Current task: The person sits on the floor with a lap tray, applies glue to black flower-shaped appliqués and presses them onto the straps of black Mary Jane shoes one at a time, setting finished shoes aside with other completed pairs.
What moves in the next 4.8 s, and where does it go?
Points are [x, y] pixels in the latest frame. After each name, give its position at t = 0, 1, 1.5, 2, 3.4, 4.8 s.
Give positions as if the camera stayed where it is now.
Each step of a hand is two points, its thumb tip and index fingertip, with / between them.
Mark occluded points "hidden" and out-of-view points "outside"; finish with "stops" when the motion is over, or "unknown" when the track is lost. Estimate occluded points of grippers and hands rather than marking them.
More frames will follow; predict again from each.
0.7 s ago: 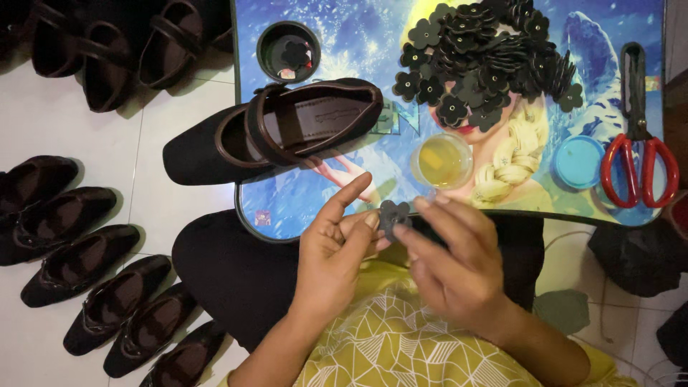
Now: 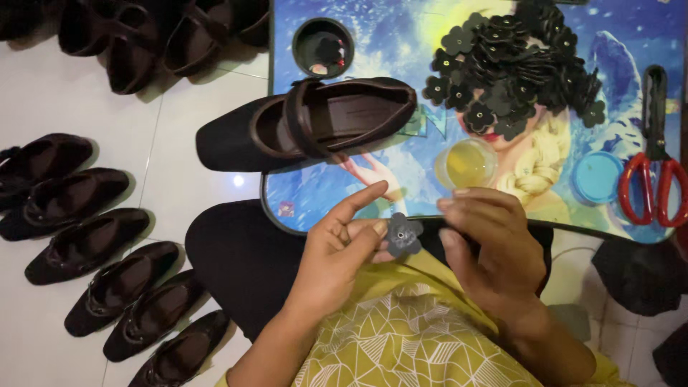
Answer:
black Mary Jane shoe with brown trim: [306, 125] [309, 125] [305, 183] [302, 182] [326, 212] [321, 181]
black flower appliqué: [403, 234] [356, 170] [335, 191] [330, 192] hidden hidden
left hand: [382, 227]/[384, 189] [324, 162]/[302, 155] [323, 217]/[305, 191] [332, 205]/[306, 197] [347, 248]/[330, 242] [326, 224]/[314, 216]
right hand: [444, 228]/[451, 210] [380, 167]/[383, 108] [356, 187]/[348, 134] [357, 188]/[349, 141] [375, 249]/[369, 191] [532, 139]/[572, 94]

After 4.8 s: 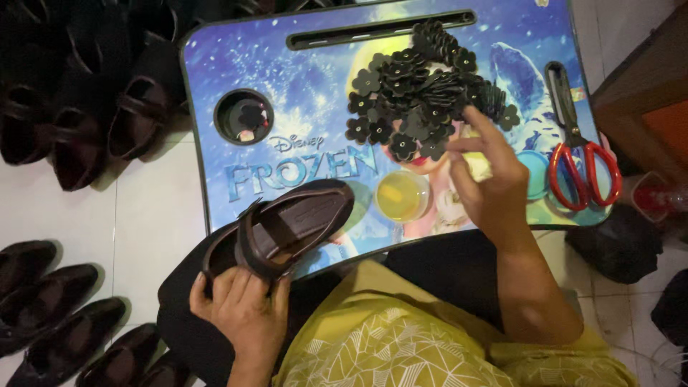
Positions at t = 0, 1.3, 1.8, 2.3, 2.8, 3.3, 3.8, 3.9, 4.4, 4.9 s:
black Mary Jane shoe with brown trim: [269, 236] [259, 217] stops
black flower appliqué: hidden hidden [435, 210] [375, 246] [356, 251] [355, 241] [368, 248] [368, 249] [365, 252] [362, 253]
left hand: [287, 274]/[272, 271] [318, 275]/[314, 281] [388, 265]/[388, 253] [369, 247]/[368, 228] [353, 260]/[342, 234] [347, 253]/[337, 226] [356, 258]/[347, 222] [354, 260]/[346, 224] [346, 261]/[338, 224] [342, 262]/[336, 226]
right hand: [456, 154]/[474, 110] [456, 163]/[497, 108] [451, 217]/[493, 248] [412, 235]/[422, 205] [386, 232]/[397, 198] [397, 246]/[415, 221] [394, 264]/[375, 248] [389, 265]/[369, 247] [389, 275]/[364, 259] [387, 278]/[365, 267]

